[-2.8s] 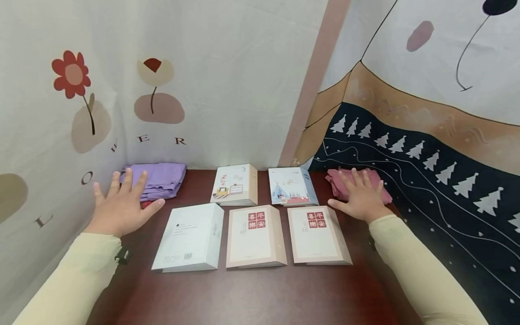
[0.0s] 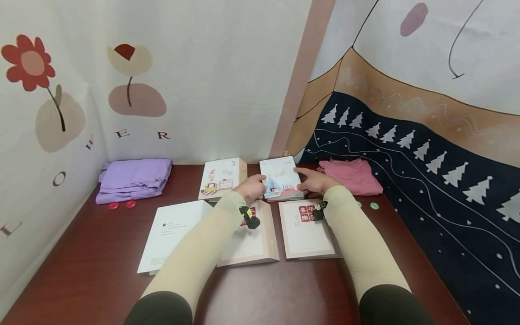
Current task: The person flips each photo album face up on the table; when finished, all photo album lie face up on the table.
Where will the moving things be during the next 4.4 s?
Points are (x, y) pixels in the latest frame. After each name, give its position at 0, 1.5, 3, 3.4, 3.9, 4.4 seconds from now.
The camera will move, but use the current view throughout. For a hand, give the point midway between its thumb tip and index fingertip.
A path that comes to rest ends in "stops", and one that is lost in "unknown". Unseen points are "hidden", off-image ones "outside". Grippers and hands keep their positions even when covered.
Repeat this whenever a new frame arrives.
photo album with blue winter illustration: (281, 178) (279, 162) (285, 176) stops
left hand: (258, 183) (261, 166) (258, 181) (258, 180) (222, 169) (193, 180)
right hand: (288, 178) (271, 169) (299, 178) (297, 181) (271, 171) (231, 181)

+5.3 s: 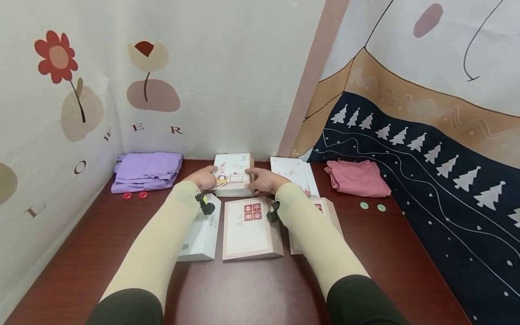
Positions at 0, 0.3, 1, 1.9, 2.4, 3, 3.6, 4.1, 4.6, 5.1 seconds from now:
left hand: (206, 174) (205, 176) (207, 169) (217, 165) (207, 173) (203, 174) (172, 193) (154, 213) (153, 228) (154, 228)
right hand: (237, 179) (237, 179) (231, 177) (234, 166) (245, 173) (240, 167) (225, 188) (205, 217) (196, 230) (196, 231)

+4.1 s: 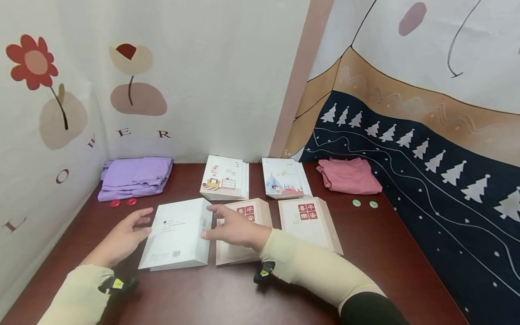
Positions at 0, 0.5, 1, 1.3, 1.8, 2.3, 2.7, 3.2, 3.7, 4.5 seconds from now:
white photo album with dark text: (177, 234) (178, 233) (178, 234) (176, 234) (174, 227) (180, 223) (187, 227) (188, 231) (180, 232) (177, 231)
left hand: (144, 220) (143, 236) (144, 235) (144, 231) (145, 222) (150, 213) (167, 223) (157, 227) (150, 228) (172, 220)
right hand: (197, 222) (187, 236) (188, 237) (190, 236) (186, 234) (179, 225) (190, 214) (196, 229) (187, 232) (219, 216)

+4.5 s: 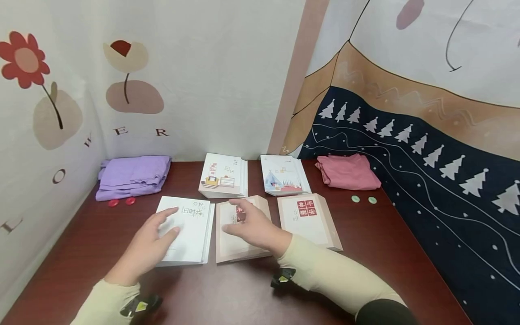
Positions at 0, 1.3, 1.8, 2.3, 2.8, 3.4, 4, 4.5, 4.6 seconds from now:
beige photo album with red characters: (245, 228) (244, 229) (244, 229) (242, 227) (245, 218) (249, 222) (249, 223) (245, 226) (245, 226)
left hand: (171, 219) (216, 223) (215, 223) (216, 222) (217, 201) (231, 211) (221, 217) (217, 222) (216, 222)
right hand: (218, 214) (246, 224) (246, 223) (247, 223) (239, 215) (247, 207) (262, 216) (253, 220) (253, 220)

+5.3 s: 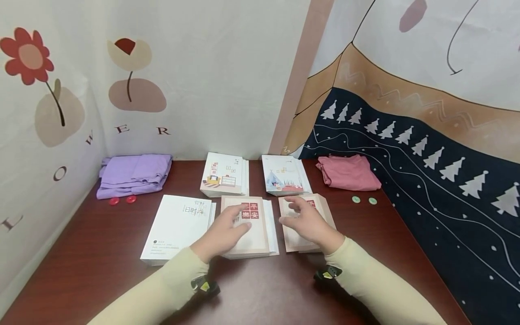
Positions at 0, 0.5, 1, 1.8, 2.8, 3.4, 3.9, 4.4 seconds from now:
left hand: (241, 214) (271, 217) (279, 216) (284, 218) (283, 219) (279, 196) (293, 209) (286, 212)
right hand: (276, 208) (304, 210) (308, 217) (311, 217) (309, 216) (299, 209) (313, 198) (316, 215)

